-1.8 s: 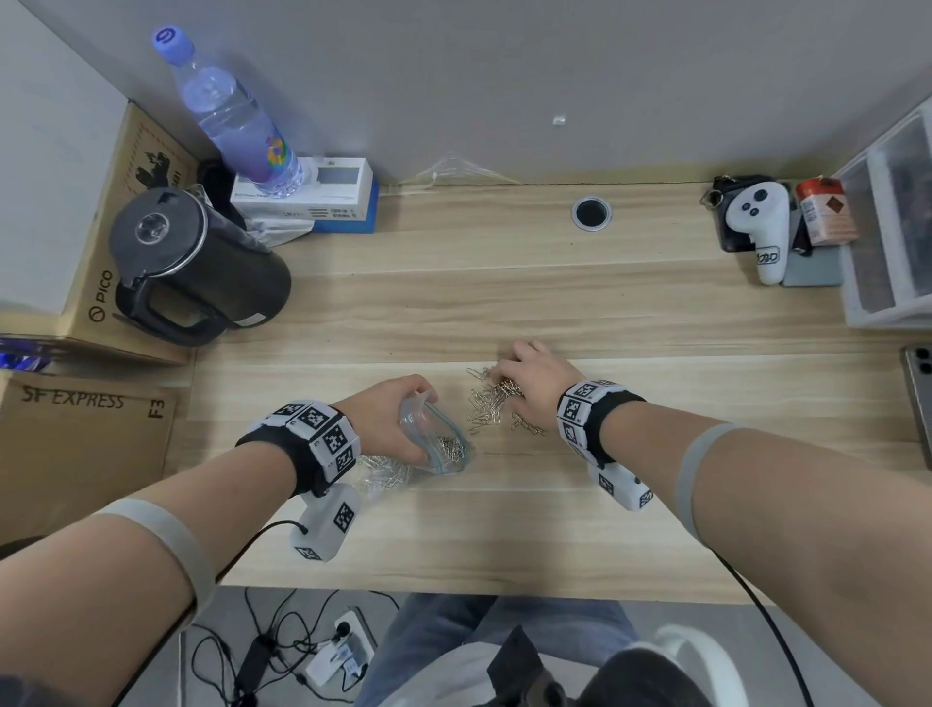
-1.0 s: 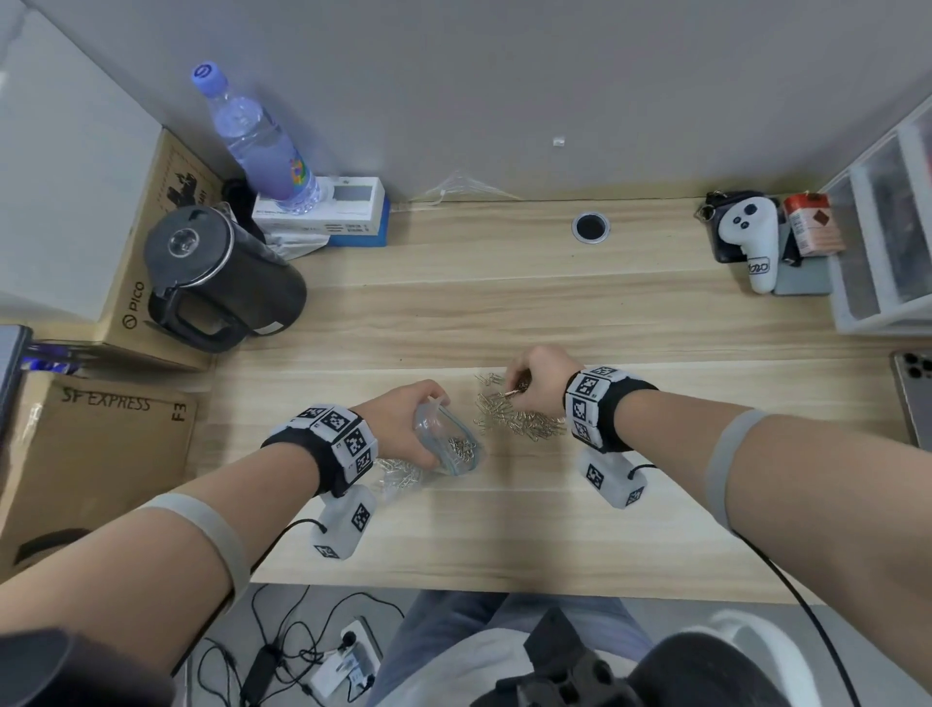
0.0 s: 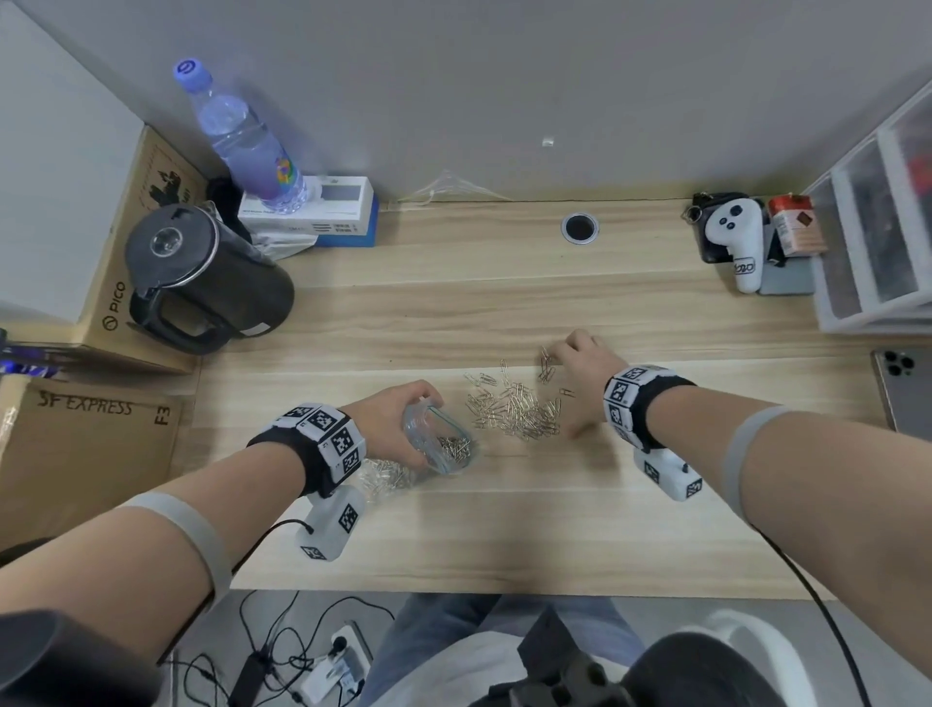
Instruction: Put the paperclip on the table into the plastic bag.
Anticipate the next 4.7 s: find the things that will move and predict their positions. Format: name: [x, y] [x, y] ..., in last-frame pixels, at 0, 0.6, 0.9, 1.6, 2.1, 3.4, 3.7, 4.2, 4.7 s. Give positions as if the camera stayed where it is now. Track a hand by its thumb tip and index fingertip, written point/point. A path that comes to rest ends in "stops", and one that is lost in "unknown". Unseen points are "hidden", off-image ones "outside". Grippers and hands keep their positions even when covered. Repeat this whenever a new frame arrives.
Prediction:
bunch of silver paperclips: [517, 407] [509, 407] [509, 407] [500, 408] [489, 410] [489, 410] [498, 411] [508, 392] [508, 392]
right hand: [564, 434]/[551, 358] [552, 408]/[540, 365] [569, 409]/[551, 389] [521, 443]/[499, 378] [492, 445]/[478, 387] [504, 415]/[498, 414] [513, 405]/[507, 409] [435, 441]/[429, 431] [535, 416]/[521, 369]

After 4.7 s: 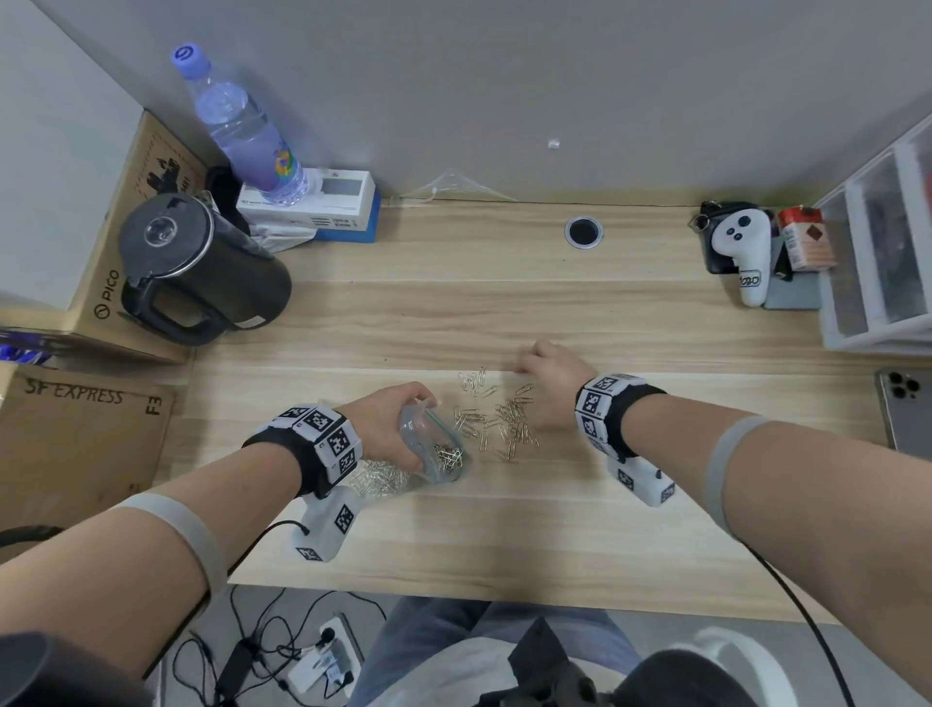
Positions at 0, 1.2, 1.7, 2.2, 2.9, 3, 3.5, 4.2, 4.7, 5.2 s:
clear zip plastic bag: [417, 456] [415, 461] [414, 462] [412, 460] [409, 461] [409, 462] [405, 459] [404, 454] [399, 452] [397, 450]
bunch of silver paperclips: [498, 414] [472, 424] [460, 424] [459, 413] [464, 417] [464, 417] [467, 420] [445, 391] [430, 399] [422, 402]
left hand: [427, 469]/[437, 409] [426, 468]/[434, 412] [426, 466]/[434, 412] [424, 464]/[435, 413] [427, 464]/[437, 403] [425, 468]/[436, 406] [409, 467]/[426, 410] [407, 465]/[423, 409] [403, 459]/[418, 406] [402, 454]/[415, 408]
right hand: [528, 423]/[516, 373] [484, 455]/[461, 403] [475, 439]/[462, 430] [490, 423]/[480, 430] [420, 436]/[414, 432] [431, 440]/[416, 431] [519, 459]/[494, 371] [465, 423]/[459, 365] [457, 424]/[440, 386] [453, 425]/[428, 387]

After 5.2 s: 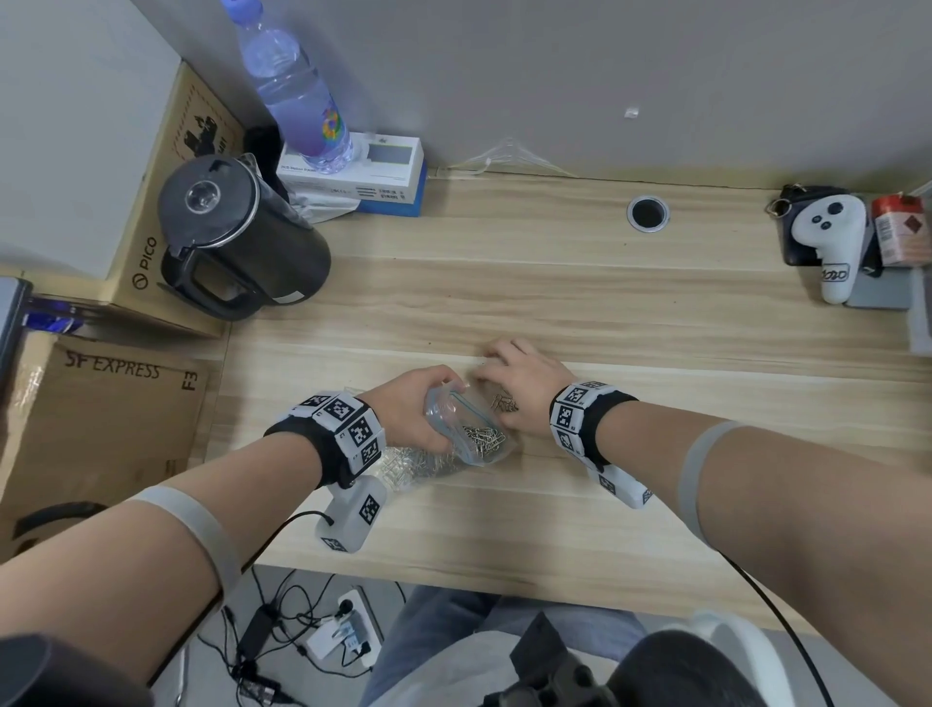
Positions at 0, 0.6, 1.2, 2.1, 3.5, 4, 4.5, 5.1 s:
bunch of silver paperclips: [502, 401] [521, 397] [535, 395] [536, 393] [546, 381] [540, 388] [531, 398] [506, 396]
right hand: [501, 416]/[475, 375] [526, 397]/[519, 405] [536, 426]/[522, 374] [542, 397]/[533, 398] [577, 410]/[558, 356] [538, 411]/[529, 376] [544, 401]/[537, 399] [502, 415]/[493, 414]

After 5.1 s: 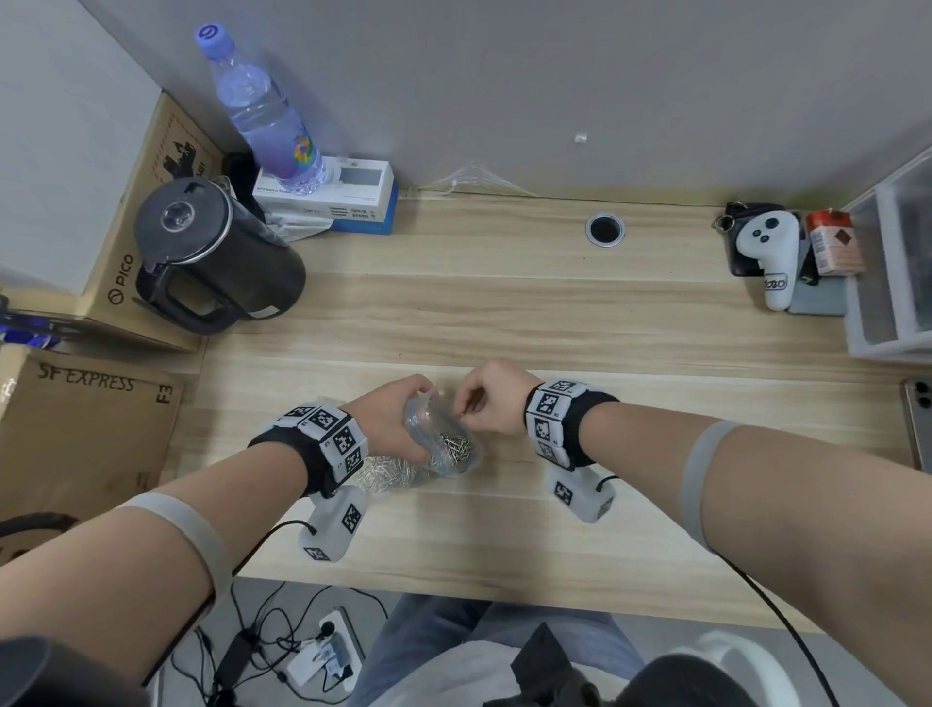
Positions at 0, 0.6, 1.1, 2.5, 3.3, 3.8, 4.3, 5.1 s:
bunch of silver paperclips: [472, 402] [503, 410] [505, 406] [492, 402] [502, 412] [508, 418] [498, 405] [470, 400]
right hand: [466, 420]/[458, 419] [537, 377]/[530, 371] [519, 410]/[502, 395] [505, 406]/[494, 405] [429, 442]/[431, 436] [521, 421]/[511, 390] [504, 400]/[504, 406] [474, 399]/[482, 401]

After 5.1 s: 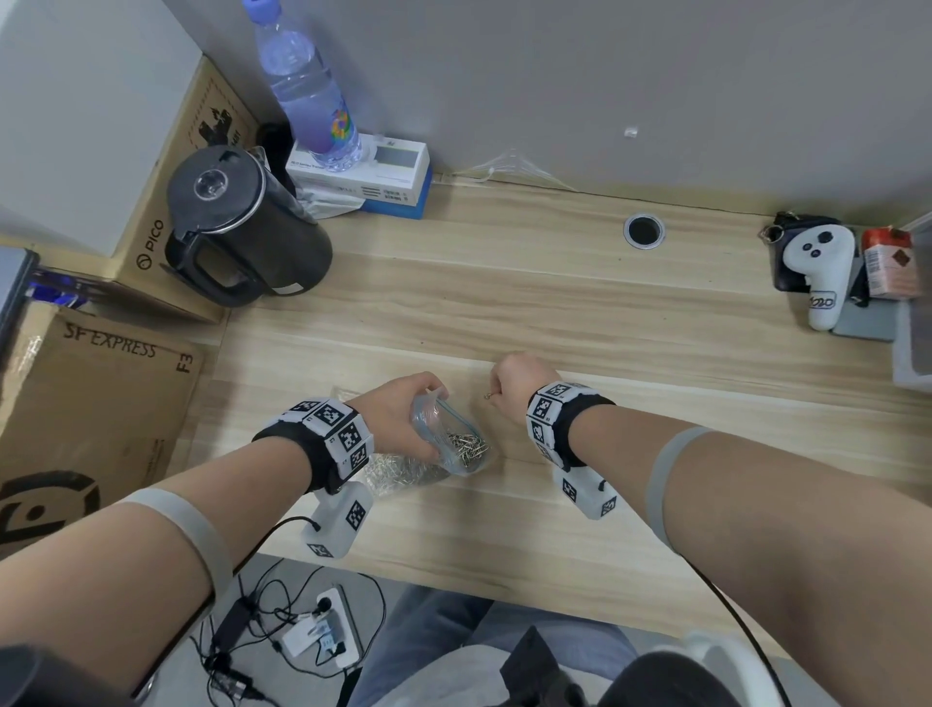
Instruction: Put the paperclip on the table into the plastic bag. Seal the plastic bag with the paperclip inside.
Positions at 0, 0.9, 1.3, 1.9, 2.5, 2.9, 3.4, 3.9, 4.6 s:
clear zip plastic bag: [430, 449] [431, 447] [435, 427] [488, 366] [549, 327] [542, 321] [550, 278] [543, 307] [545, 325]
left hand: [444, 458]/[448, 402] [445, 455]/[451, 399] [449, 433]/[455, 375] [495, 379]/[469, 296] [507, 307]/[507, 292] [502, 264]/[502, 271] [525, 223]/[525, 233] [526, 255]/[521, 255] [528, 271]/[528, 275]
right hand: [494, 395]/[501, 398] [485, 406]/[477, 390] [497, 387]/[506, 386] [540, 328]/[532, 327] [608, 261]/[590, 274] [570, 318]/[573, 286] [582, 249]/[590, 246] [552, 260]/[558, 269] [544, 269]/[548, 271]

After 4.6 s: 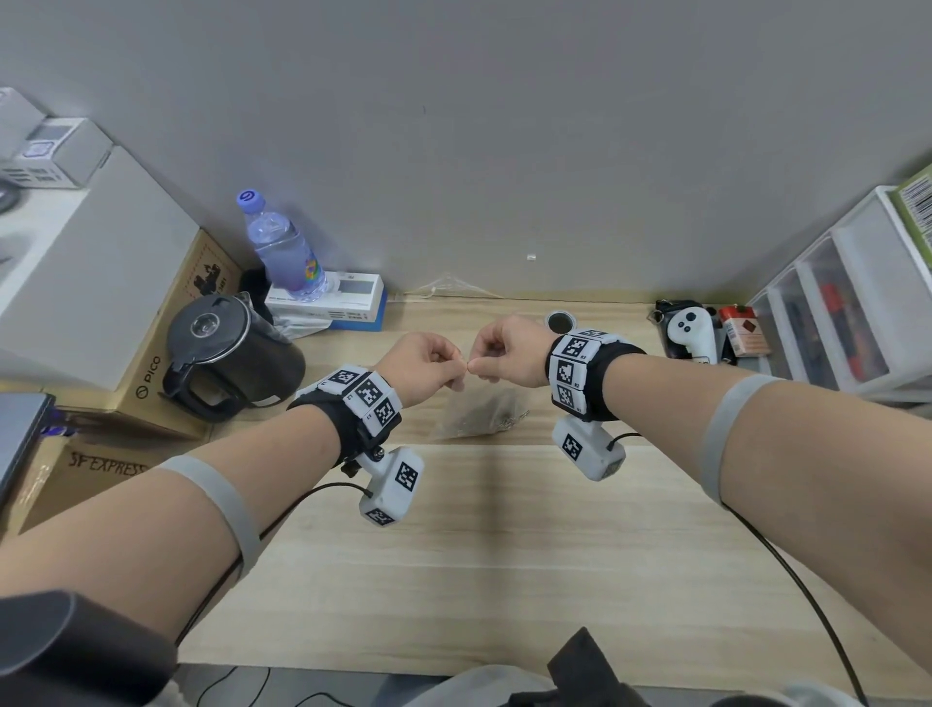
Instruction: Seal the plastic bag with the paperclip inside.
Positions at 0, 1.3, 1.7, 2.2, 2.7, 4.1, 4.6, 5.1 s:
left hand: [461, 368]/[461, 371] [469, 373]/[467, 377] [475, 374]/[473, 380] [470, 377]/[466, 383] [469, 378]/[465, 376] [478, 376]/[472, 380] [485, 376]/[481, 380] [486, 375]/[482, 381]
right hand: [472, 365]/[477, 366] [486, 378]/[487, 379] [484, 379]/[486, 380] [500, 380]/[501, 381] [488, 379]/[490, 379] [485, 376]/[485, 378] [492, 377]/[495, 379] [498, 377]/[501, 377]

